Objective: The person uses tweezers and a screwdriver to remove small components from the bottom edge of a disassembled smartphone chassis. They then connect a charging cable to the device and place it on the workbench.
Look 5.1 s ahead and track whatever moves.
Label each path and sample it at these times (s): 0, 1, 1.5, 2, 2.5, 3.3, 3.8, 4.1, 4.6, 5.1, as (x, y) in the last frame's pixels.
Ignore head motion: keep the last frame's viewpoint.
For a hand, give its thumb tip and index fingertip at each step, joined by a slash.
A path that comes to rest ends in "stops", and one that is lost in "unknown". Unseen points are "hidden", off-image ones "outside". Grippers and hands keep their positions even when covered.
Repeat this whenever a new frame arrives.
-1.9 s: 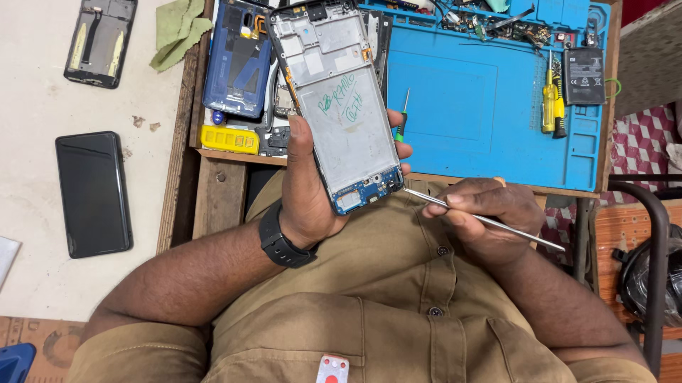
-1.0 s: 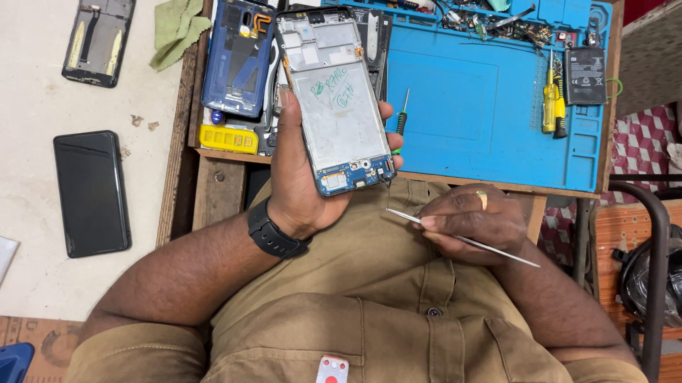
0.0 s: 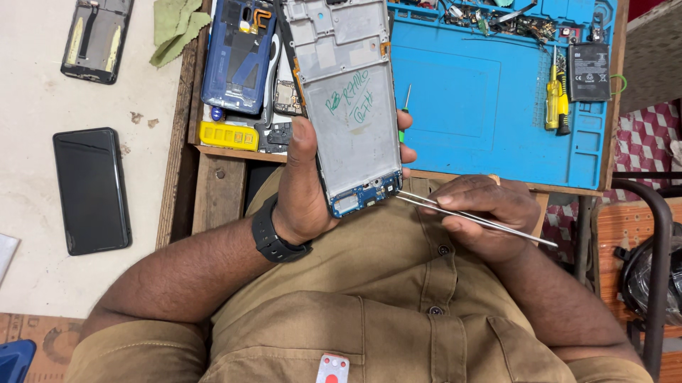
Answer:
grey smartphone chassis with green writing: (343, 101) (332, 102) (332, 108) (333, 112) (326, 119) (333, 101) (334, 98) (329, 83) (342, 95) (343, 97)
metal tweezers: (476, 219) (438, 231) (453, 224) (440, 232) (428, 227) (433, 214) (453, 210) (436, 212) (443, 224) (435, 226)
small blue circuit board: (365, 195) (365, 185) (366, 184) (366, 183) (356, 178) (367, 172) (368, 169) (366, 167) (369, 163) (370, 163)
left hand: (287, 125)/(384, 100) (282, 117)/(370, 93) (290, 119)/(365, 96) (298, 115)/(364, 100) (291, 117)/(357, 109) (297, 104)/(366, 94) (296, 99)/(369, 89) (283, 104)/(369, 75) (290, 91)/(372, 80) (291, 93)/(373, 82)
right hand: (444, 217)/(443, 199) (412, 217)/(412, 207) (415, 202)/(424, 193) (409, 206)/(415, 199) (403, 204)/(406, 196) (404, 194)/(415, 188) (410, 185)/(424, 181) (412, 210)/(424, 202) (401, 208)/(413, 195) (398, 208)/(408, 200)

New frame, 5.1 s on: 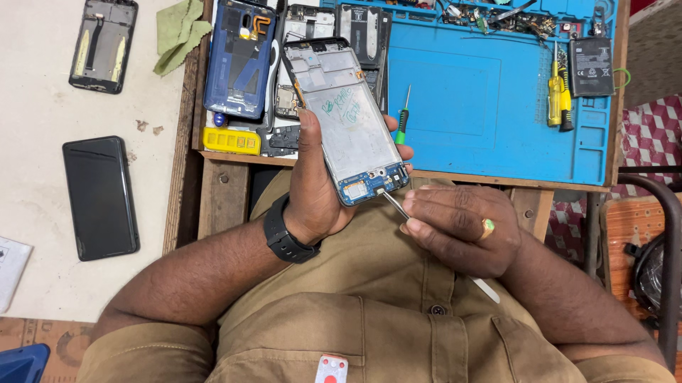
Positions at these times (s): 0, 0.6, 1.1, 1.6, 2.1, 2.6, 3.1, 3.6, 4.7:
grey smartphone chassis with green writing: (345, 119) (347, 122) (347, 122) (366, 122) (364, 95) (371, 102) (373, 106) (339, 101) (332, 110)
metal tweezers: (440, 247) (446, 241) (447, 248) (472, 230) (509, 139) (490, 138) (501, 145) (530, 138) (478, 22)
small blue circuit board: (374, 183) (376, 180) (379, 186) (407, 136) (407, 110) (406, 123) (418, 125) (466, 107) hidden
small orange flex cable: hidden hidden hidden (370, 187) (369, 170) (370, 181) (368, 180) (341, 162) (336, 171)
left hand: (294, 118)/(375, 102) (302, 113)/(377, 107) (306, 119)/(379, 105) (331, 122)/(395, 101) (327, 98)/(398, 88) (334, 111)/(406, 101) (337, 108)/(405, 98) (299, 96)/(364, 83) (291, 103)/(357, 94)
right hand: (402, 228)/(412, 221) (408, 218)/(416, 214) (409, 227)/(413, 221) (440, 197)/(456, 200) (488, 129)/(484, 127) (463, 130)/(460, 130) (472, 139)/(479, 134) (511, 127)/(515, 126) (470, 11)/(470, 3)

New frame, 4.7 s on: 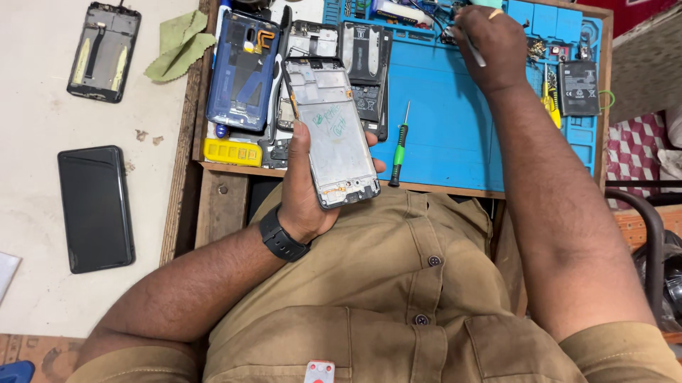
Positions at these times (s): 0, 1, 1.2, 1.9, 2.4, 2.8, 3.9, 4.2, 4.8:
grey smartphone chassis with green writing: (330, 131) (358, 127) (337, 125) (343, 127) (324, 130) (326, 132) (321, 132) (324, 132) (326, 134)
metal tweezers: (469, 45) (484, 244) (468, 257) (474, 220) (463, 229) (461, 236) (472, 230) (462, 230) (467, 241)
small orange flex cable: (334, 190) (340, 209) (343, 207) hidden hidden (360, 210) (355, 208) (359, 209) (354, 212)
left hand: (291, 126)/(355, 115) (292, 142)/(384, 131) (284, 158)/(373, 124) (308, 182)/(367, 119) (300, 187)/(363, 118) (298, 186)/(366, 117) (288, 171)/(360, 123) (291, 175)/(362, 119) (288, 171)/(367, 120)
right hand: (461, 34)/(462, 27) (436, 236)/(448, 216) (423, 239)/(435, 225) (435, 205)/(439, 188) (427, 206)/(436, 191) (423, 209)/(430, 201) (435, 217)/(443, 195) (427, 210)/(436, 201) (425, 226)/(432, 215)

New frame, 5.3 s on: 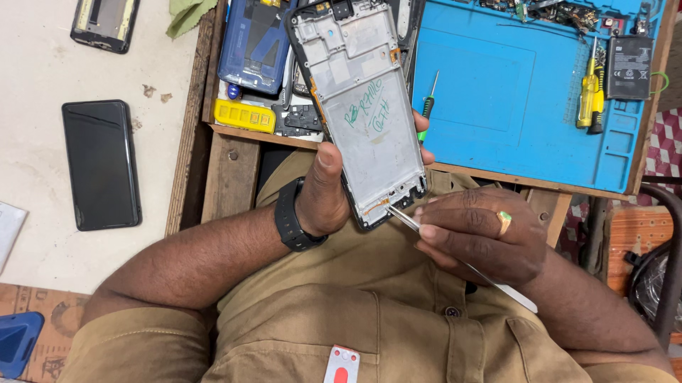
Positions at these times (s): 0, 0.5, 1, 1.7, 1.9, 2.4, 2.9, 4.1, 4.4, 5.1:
grey smartphone chassis with green writing: (360, 111) (362, 109) (366, 110) (363, 112) (363, 110) (390, 113) (392, 115) (384, 116) (384, 117) (392, 123)
metal tweezers: (462, 259) (458, 258) (460, 259) (469, 258) (473, 250) (470, 246) (471, 250) (480, 237) (477, 235) (487, 224)
left hand: (316, 152)/(409, 106) (317, 145)/(410, 110) (323, 152)/(411, 108) (319, 146)/(405, 115) (318, 144)/(406, 114) (330, 140)/(417, 127) (337, 137)/(418, 122) (334, 155)/(410, 110) (335, 160)/(408, 108) (351, 173)/(413, 115)
right hand: (413, 237)/(423, 228) (419, 238)/(419, 226) (413, 238)/(417, 228) (420, 233)/(427, 225) (420, 233)/(430, 218) (417, 237)/(422, 218) (417, 227)/(422, 221) (424, 226)/(431, 212) (422, 227)/(427, 212) (431, 219)/(438, 215)

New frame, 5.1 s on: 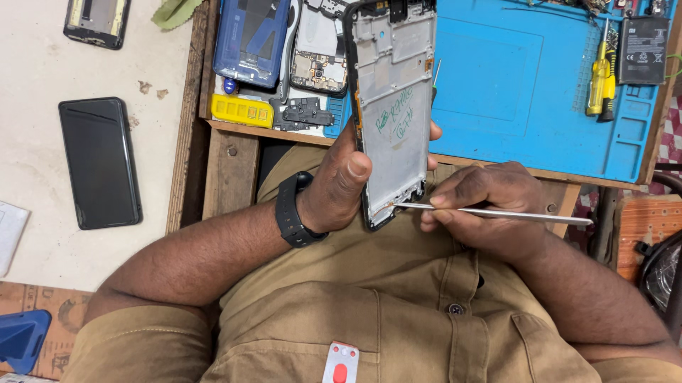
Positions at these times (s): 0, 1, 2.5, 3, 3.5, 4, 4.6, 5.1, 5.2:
grey smartphone chassis with green writing: (392, 112) (377, 101) (351, 87) (392, 110) (414, 127) (426, 140) (437, 145) (434, 134) (435, 138)
metal tweezers: (493, 214) (500, 220) (569, 12) (556, 139) (550, 175) (531, 192) (550, 176) (539, 160) (536, 159)
small orange flex cable: (384, 209) (402, 231) hidden hidden hidden hidden hidden hidden hidden
left hand: (349, 165)/(415, 102) (335, 142)/(408, 93) (300, 109)/(385, 82) (318, 129)/(423, 110) (337, 142)/(441, 128) (357, 167)/(445, 139) (382, 181)/(445, 156) (385, 183)/(439, 148) (383, 184)/(440, 151)
right hand: (436, 210)/(442, 206) (446, 226)/(453, 219) outside (516, 113)/(527, 88) (503, 164)/(510, 138) (471, 182)/(483, 151) (486, 162)/(483, 141) (482, 152)/(482, 147) (480, 156)/(480, 151)

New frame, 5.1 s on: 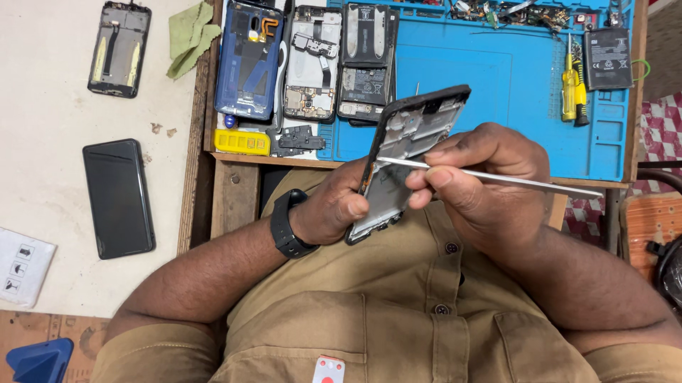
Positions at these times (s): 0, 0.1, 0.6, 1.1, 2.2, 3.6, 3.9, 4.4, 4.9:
grey smartphone chassis with green writing: (403, 162) (403, 165) (398, 165) (388, 157) (380, 152) (373, 138) (370, 136) (365, 137) (364, 139)
metal tweezers: (490, 178) (488, 177) (507, 197) (508, 202) (487, 217) (466, 241) (459, 238) (468, 240) (457, 243)
left hand: (358, 206)/(414, 174) (356, 208)/(414, 177) (344, 191)/(417, 173) (328, 176)/(412, 155) (325, 158)/(409, 152) (313, 146)/(399, 137) (310, 152)/(396, 137) stops
right hand: (441, 174)/(442, 170) (439, 178)/(440, 173) (466, 201)/(461, 190) (467, 185)/(480, 166) (448, 201)/(454, 184) (425, 234)/(430, 217) (415, 231)/(415, 213) (421, 230)/(421, 216) (413, 228)/(414, 218)

